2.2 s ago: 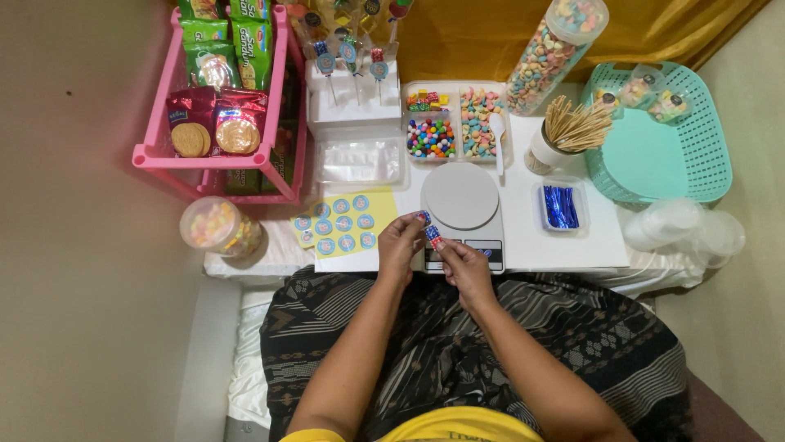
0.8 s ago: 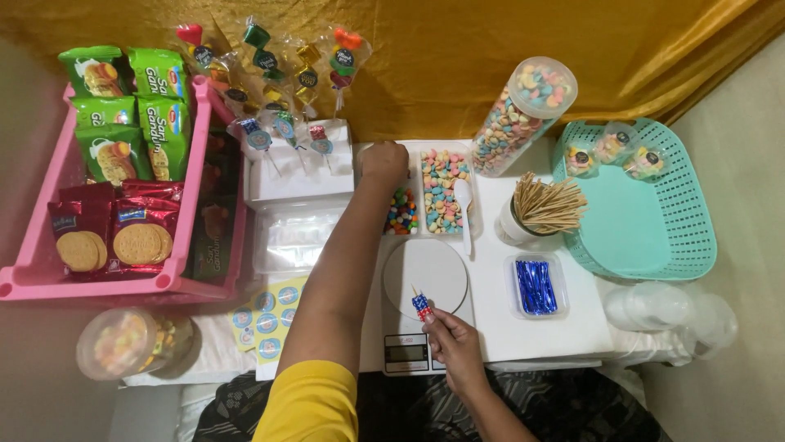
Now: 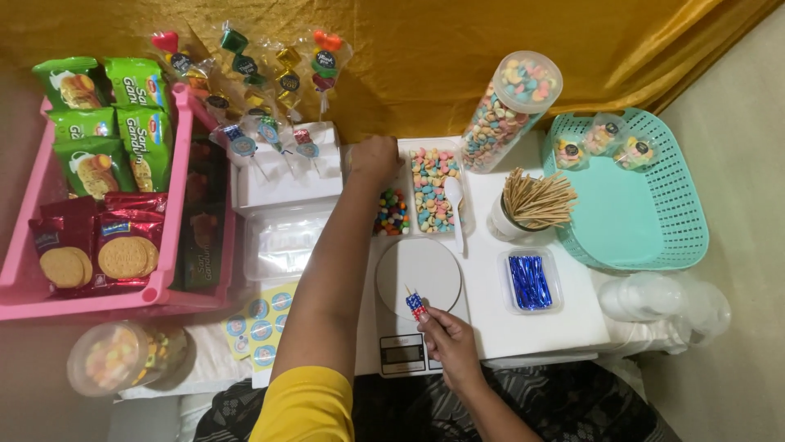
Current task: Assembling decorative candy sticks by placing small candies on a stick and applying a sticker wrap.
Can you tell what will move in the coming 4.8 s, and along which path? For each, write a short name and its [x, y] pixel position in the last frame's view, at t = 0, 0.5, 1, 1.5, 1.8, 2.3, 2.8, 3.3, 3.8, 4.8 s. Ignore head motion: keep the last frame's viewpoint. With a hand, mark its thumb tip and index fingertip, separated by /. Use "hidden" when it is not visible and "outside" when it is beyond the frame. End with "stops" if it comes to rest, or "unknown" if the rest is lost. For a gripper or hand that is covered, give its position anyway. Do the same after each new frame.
wooden stick with red and blue candies: [418, 308] [412, 310] [400, 324] [397, 338] [397, 339] [396, 339] [394, 331] stops
red dotted cube candy: hidden hidden [368, 296] [373, 309] [374, 316] [376, 323] [379, 316] [371, 310] [380, 310] [382, 306]
left hand: [397, 160]/[387, 156] [360, 230]/[363, 210] [363, 301]/[369, 288] [367, 312]/[375, 298] [365, 317]/[380, 304] [370, 326]/[385, 312] [371, 319]/[379, 305] [372, 314]/[374, 294] [384, 315]/[381, 295] [388, 314]/[386, 304]
right hand: [424, 321]/[420, 309] [419, 324]/[417, 309] [406, 337]/[408, 326] [403, 347]/[404, 336] [404, 350]/[406, 337] [403, 349]/[405, 337] [403, 341]/[405, 330] [402, 340]/[402, 329] [401, 337]/[402, 327] [400, 337]/[403, 322]

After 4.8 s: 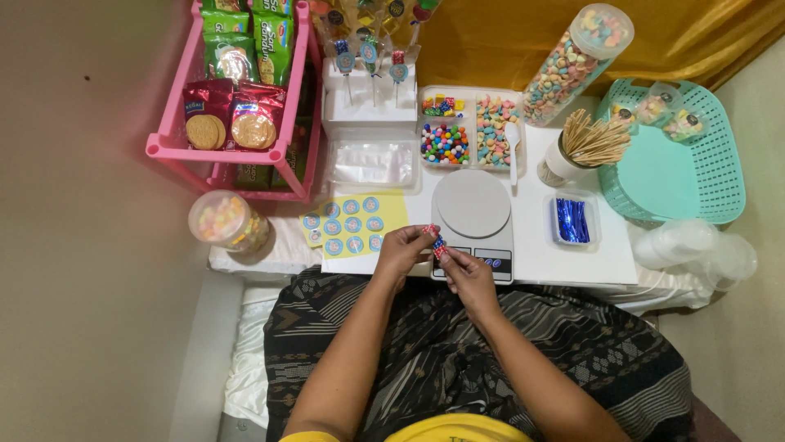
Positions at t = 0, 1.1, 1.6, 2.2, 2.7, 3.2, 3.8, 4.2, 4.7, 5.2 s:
wooden stick with red and blue candies: [440, 249] [440, 249] [440, 249] [442, 246] [444, 242] [445, 243] [465, 221] stops
red dotted cube candy: [430, 230] [431, 229] [431, 228] [431, 227] [434, 224] [436, 226] [457, 203] [458, 202] [458, 206] hidden
left hand: [436, 235]/[433, 231] [435, 233]/[432, 230] [437, 233]/[434, 230] [438, 230]/[435, 227] [439, 230]/[437, 225] [436, 239]/[434, 227] [452, 211]/[448, 193] [454, 209]/[451, 197] [457, 214]/[457, 201] [455, 214]/[457, 204]
right hand: [444, 257]/[446, 248] [447, 260]/[442, 252] [442, 257]/[444, 247] [445, 252]/[445, 250] [448, 250]/[446, 247] [447, 250]/[448, 248] [466, 237]/[475, 220] [467, 236]/[472, 222] [468, 232]/[473, 223] [466, 228]/[471, 217]

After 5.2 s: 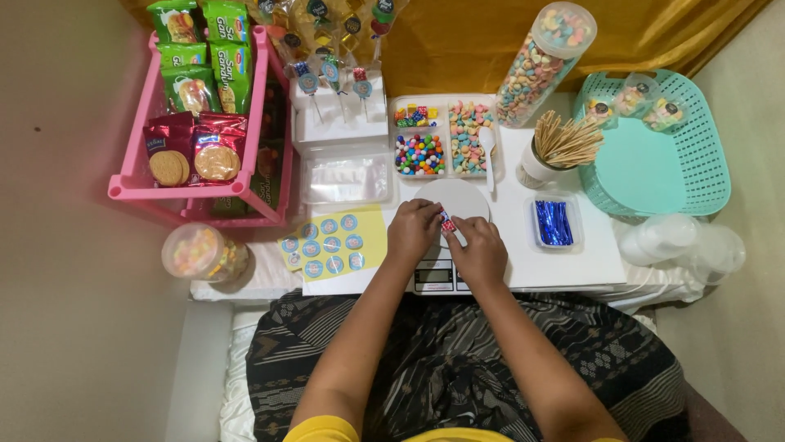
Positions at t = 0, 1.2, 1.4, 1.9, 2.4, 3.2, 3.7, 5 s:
small clear plastic bag: hidden hidden hidden hidden [351, 176] [412, 228] [434, 240] [398, 243]
left hand: [438, 218]/[439, 208] [436, 217]/[442, 205] [433, 214]/[429, 202] [389, 188]/[388, 174] [345, 175]/[345, 174] [415, 214]/[405, 205] [438, 270]/[436, 258] [408, 240]/[406, 242]
right hand: [449, 232]/[454, 220] [446, 229]/[453, 210] [452, 241]/[462, 230] [461, 240]/[464, 239] [463, 239]/[470, 240] [437, 228]/[448, 208] [453, 223]/[450, 221] [473, 249]/[479, 243]

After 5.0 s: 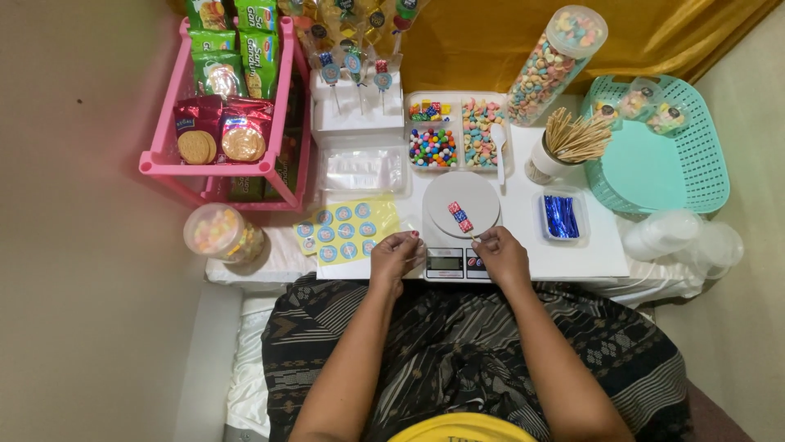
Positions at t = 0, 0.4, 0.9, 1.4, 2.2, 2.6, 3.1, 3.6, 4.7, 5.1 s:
wooden stick with red and blue candies: [465, 223] [473, 231] [472, 235] [471, 236] [453, 250] [453, 246] [449, 244] [444, 241] [428, 232] [423, 228]
red dotted cube candy: [454, 207] [462, 215] [461, 220] [459, 222] [437, 235] [437, 232] [434, 229] [428, 227] [409, 219] [404, 211]
small clear plastic bag: [406, 238] [407, 235] [411, 231] [413, 227] [406, 229] [415, 225] stops
left hand: [415, 236]/[413, 237] [415, 232]/[413, 232] [418, 235]/[417, 233] [422, 231]/[419, 229] [406, 218]/[398, 216] [421, 224]/[411, 215] [443, 246]/[427, 216] [443, 245]/[436, 230] [433, 238]/[435, 229] [432, 236]/[434, 226]
right hand: [479, 246]/[484, 240] [484, 254]/[485, 247] [483, 244]/[481, 245] [483, 248]/[481, 244] [464, 260]/[463, 254] [463, 257]/[463, 250] [460, 254]/[459, 254] [458, 255]/[461, 258] [462, 259]/[463, 256] [458, 266]/[459, 262]

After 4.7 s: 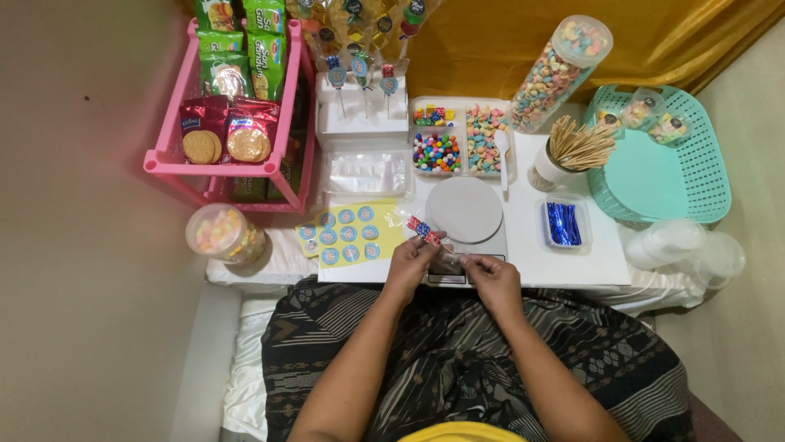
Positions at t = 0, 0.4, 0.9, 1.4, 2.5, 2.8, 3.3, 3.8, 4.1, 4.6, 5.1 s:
wooden stick with red and blue candies: [432, 237] [427, 233] [424, 230] [429, 233] [458, 268] [460, 269] [462, 275] [458, 257] stops
red dotted cube candy: [413, 223] [409, 215] [407, 211] [418, 213] [464, 245] [464, 247] [467, 253] [462, 236] stops
small clear plastic bag: [418, 227] [417, 224] [416, 221] [424, 224] [461, 256] [463, 259] [463, 262] [462, 247] stops
left hand: [437, 243]/[439, 234] [436, 241]/[438, 231] [434, 240]/[440, 234] [435, 244]/[441, 249] [454, 279]/[452, 276] [457, 283]/[457, 277] [459, 288]/[457, 283] [452, 269]/[454, 264] stops
right hand: [465, 264]/[466, 261] [462, 271]/[462, 267] [460, 270]/[460, 267] [476, 264]/[480, 259] [455, 255]/[463, 251] [458, 254]/[464, 248] [465, 250]/[467, 248] [462, 229]/[462, 227] [458, 230]/[459, 227] [454, 235]/[457, 227] [459, 236]/[462, 228]

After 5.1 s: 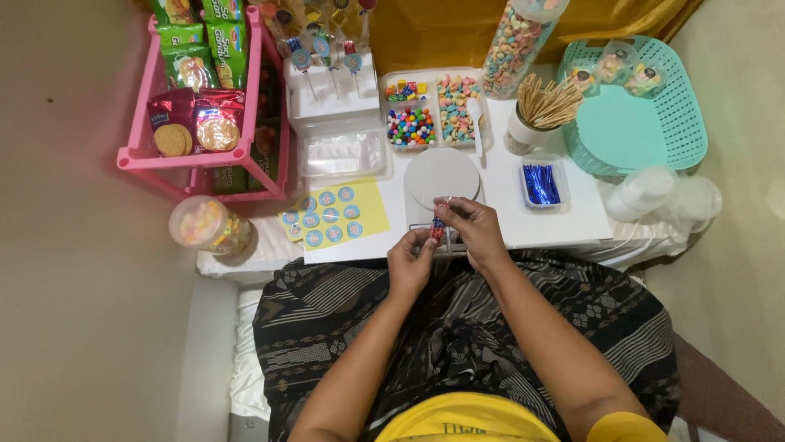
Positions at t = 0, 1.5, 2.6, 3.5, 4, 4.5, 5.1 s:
wooden stick with red and blue candies: [437, 232] [445, 246] [434, 222] [423, 219] [430, 220] stops
red dotted cube candy: [439, 211] hidden [430, 195] [417, 192] [426, 195] [425, 194] [431, 197]
small clear plastic bag: [439, 220] [447, 234] [433, 206] [422, 204] [430, 205] stops
left hand: [435, 242]/[434, 236] [443, 256]/[441, 254] [435, 238]/[431, 236] [425, 230]/[424, 231] [431, 231]/[428, 235] [433, 231]/[430, 232] [434, 235]/[430, 229]
right hand: [433, 208]/[437, 200] [443, 221]/[445, 215] [435, 243]/[440, 220] [440, 229]/[446, 216] [443, 226]/[453, 219] [437, 232]/[441, 226] [439, 236]/[441, 230]

